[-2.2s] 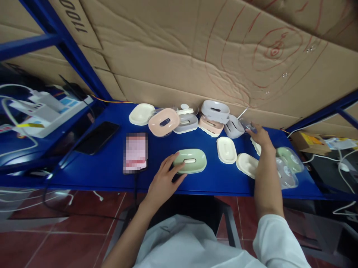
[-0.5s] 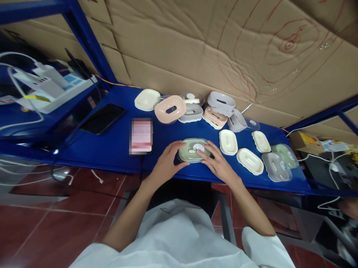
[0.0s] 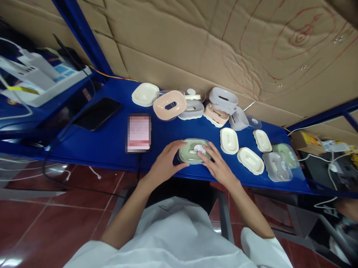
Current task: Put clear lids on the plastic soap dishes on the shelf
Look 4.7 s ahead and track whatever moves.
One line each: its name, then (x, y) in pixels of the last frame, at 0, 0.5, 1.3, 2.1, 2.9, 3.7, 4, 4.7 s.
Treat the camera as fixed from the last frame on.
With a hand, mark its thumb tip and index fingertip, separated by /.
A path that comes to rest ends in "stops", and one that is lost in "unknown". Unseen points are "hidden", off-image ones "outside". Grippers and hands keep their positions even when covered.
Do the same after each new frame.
green soap dish: (194, 152) (195, 152) (270, 126) (274, 129) stops
clear lid with sticker: (196, 149) (197, 150) (271, 125) (275, 127) stops
pink slotted soap dish tray: (169, 105) (169, 105) (169, 105) (169, 105) (211, 125) (193, 140) (193, 141) (188, 137)
cream soap dish base: (229, 141) (229, 141) (229, 141) (206, 142) (200, 144) hidden hidden hidden
cream soap dish base: (251, 161) (251, 161) (251, 161) (251, 161) (251, 161) (251, 161) (250, 158) (214, 137)
left hand: (187, 163)/(186, 145) (188, 164)/(187, 145) (187, 160)/(190, 151) (186, 160)/(198, 147) (197, 153)/(204, 147) (187, 150)/(189, 143) (188, 151)/(189, 144) (186, 148)/(186, 144)
right hand: (205, 163)/(196, 154) (202, 166)/(198, 151) (271, 123)/(277, 127) (205, 133)/(196, 128) (217, 133)/(216, 131) (205, 148)/(201, 144) (244, 158)/(247, 154) (213, 139)/(209, 136)

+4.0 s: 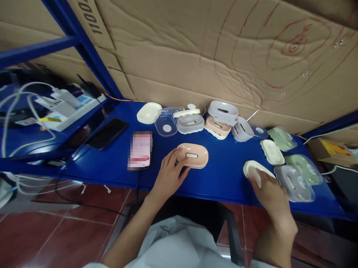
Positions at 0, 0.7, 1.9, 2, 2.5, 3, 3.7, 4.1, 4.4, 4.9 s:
pink slotted soap dish tray: (192, 156) (187, 151) (191, 155) (192, 155) (191, 154) (189, 153) (220, 150) (323, 151) (304, 149) (306, 151)
clear lid with sticker: (166, 125) (166, 125) (207, 136) (210, 134) (208, 140) (191, 151) (222, 149) (325, 150) (306, 148) (308, 149)
cream soap dish base: (257, 172) (215, 149) (221, 152) stops
cream soap dish base: (272, 152) (272, 152) (272, 152) (272, 152) (272, 152) (272, 152) (272, 152) (272, 152) (272, 152) (260, 151)
left hand: (187, 166)/(189, 158) (185, 163)/(185, 158) (188, 166)/(190, 161) (188, 167)/(191, 162) (184, 165)/(187, 160) (184, 163)/(181, 146) (185, 164)/(180, 146) (186, 165)/(185, 152) (187, 166)/(187, 157) (187, 167)/(188, 158)
right hand: (250, 172)/(254, 167) (214, 152)/(210, 149) (223, 136)/(223, 128) (222, 138)/(224, 126) (211, 149)/(211, 137) (197, 166)/(190, 153) (229, 162)/(229, 147) (318, 151)/(331, 149) (307, 152)/(309, 154) (253, 144)/(255, 142)

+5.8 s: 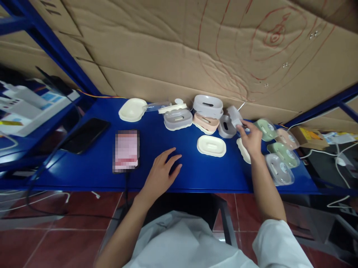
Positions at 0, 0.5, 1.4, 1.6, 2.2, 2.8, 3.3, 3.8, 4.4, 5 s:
cream soap dish base: (211, 146) (211, 147) (203, 158) (200, 161) hidden hidden hidden hidden hidden hidden
gray slotted soap dish tray: (235, 117) (186, 160) (201, 151) (196, 153) (191, 153) (190, 152) (191, 153) (189, 153) (188, 153) (246, 122)
clear lid with sticker: (246, 128) (246, 128) (246, 128) (246, 128) (246, 128) (240, 125) (240, 125) (235, 118) (186, 150) (246, 119)
left hand: (179, 165)/(182, 157) (180, 172)/(186, 166) (195, 161)/(202, 156) (191, 165)/(198, 161) (182, 166)/(192, 160) (185, 164)/(188, 159) (185, 165)/(186, 156) (183, 165)/(184, 159) (182, 163)/(183, 148) (183, 163)/(182, 147)
right hand: (237, 126)/(237, 122) (210, 163)/(209, 148) (210, 164)/(206, 155) (207, 166)/(201, 157) (204, 165)/(199, 157) (238, 130)/(244, 123) (236, 128)/(243, 122) (234, 130)/(241, 119) (193, 165)/(186, 148) (242, 124)/(253, 115)

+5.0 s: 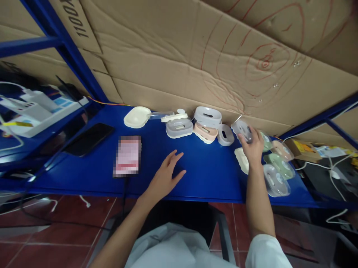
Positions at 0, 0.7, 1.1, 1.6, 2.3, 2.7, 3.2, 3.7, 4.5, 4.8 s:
cream soap dish base: (242, 160) (242, 160) (245, 158) (204, 167) hidden hidden hidden hidden hidden hidden
gray slotted soap dish tray: (225, 135) (224, 144) (196, 162) (193, 159) (192, 157) (187, 154) (190, 156) (189, 156) (188, 154) (188, 153)
clear lid with sticker: (161, 115) (161, 115) (161, 115) (161, 115) (161, 115) (160, 113) (189, 151) (188, 153) (188, 151) (189, 150)
left hand: (183, 170)/(182, 153) (185, 173)/(188, 161) (186, 176)/(196, 170) (183, 171)/(190, 165) (160, 147)/(170, 134) (155, 117)/(156, 111) (185, 161)/(188, 153) (183, 166)/(187, 156) (182, 164)/(183, 151) (182, 166)/(183, 151)
right hand: (240, 134)/(249, 126) (220, 153)/(219, 152) (239, 167)/(241, 159) (205, 174)/(210, 157) (198, 170)/(195, 161) (194, 162)/(190, 157) (196, 165)/(199, 142) (195, 167)/(191, 152) (197, 163)/(193, 150) (197, 164)/(194, 149)

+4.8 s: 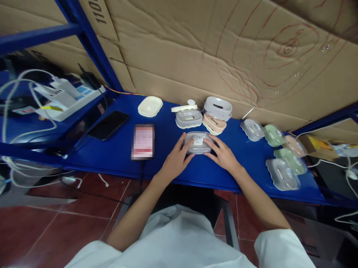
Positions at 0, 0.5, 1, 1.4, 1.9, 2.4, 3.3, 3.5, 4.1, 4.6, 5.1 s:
gray slotted soap dish tray: (198, 144) (246, 138) stops
clear lid with sticker: (199, 141) (247, 136) stops
gray soap dish with cream base: (189, 118) (189, 118) (191, 133) (191, 140) (194, 145) (202, 159) (199, 152) (198, 151) (199, 151) (260, 126) (261, 125)
clear lid with sticker: hidden hidden (185, 119) (185, 119) (184, 122) (203, 137) (199, 146) (199, 147) (200, 148) (261, 123) (262, 123)
left hand: (193, 155)/(194, 141) (193, 157)/(196, 143) (188, 151)/(189, 140) (190, 150)/(181, 133) (191, 156)/(189, 152) (197, 169)/(197, 163) (195, 161)/(196, 149) (195, 160)/(195, 148) (194, 160)/(197, 145) stops
right hand: (207, 155)/(204, 140) (224, 145)/(223, 132) (194, 142)/(192, 137) (197, 146)/(194, 144) (197, 126)/(191, 122) (210, 148)/(207, 138) (202, 165)/(201, 155) (201, 164)/(199, 155) (202, 164)/(200, 149) (258, 130)/(268, 122) (222, 114)/(221, 111)

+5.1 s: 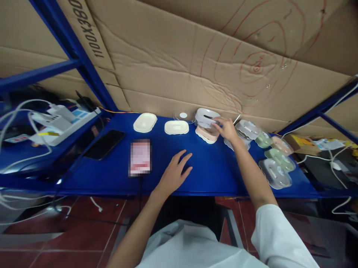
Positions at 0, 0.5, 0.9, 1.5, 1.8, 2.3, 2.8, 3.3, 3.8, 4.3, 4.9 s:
gray slotted soap dish tray: (208, 117) (187, 152) (184, 156) (188, 150) (190, 150) (190, 147) (188, 150) (186, 158) (185, 157) (186, 157) (188, 159)
cream soap dish base: (177, 127) (177, 127) (175, 127) (192, 157) (192, 156) (192, 154) hidden hidden hidden hidden hidden
clear lid with sticker: (184, 116) (184, 116) (184, 116) (184, 116) (184, 116) (184, 116) (184, 116) (180, 116) (182, 132) (188, 154) (189, 155)
left hand: (190, 167)/(192, 154) (189, 164)/(190, 158) (183, 166)/(186, 163) (188, 163)/(191, 158) (187, 162)/(190, 154) (186, 163)/(189, 152) (185, 163)/(188, 157) (190, 165)/(181, 163) (188, 165)/(181, 162) (191, 168)/(183, 148) (190, 168)/(183, 149)
right hand: (211, 123)/(210, 120) (198, 151)/(194, 149) (183, 136)/(178, 131) (197, 166)/(192, 152) (198, 162)/(191, 153) (201, 154)/(194, 149) (197, 161)/(193, 155) (179, 120)/(178, 112) (183, 141)/(180, 132) (194, 169)/(186, 156) (196, 169)/(187, 159)

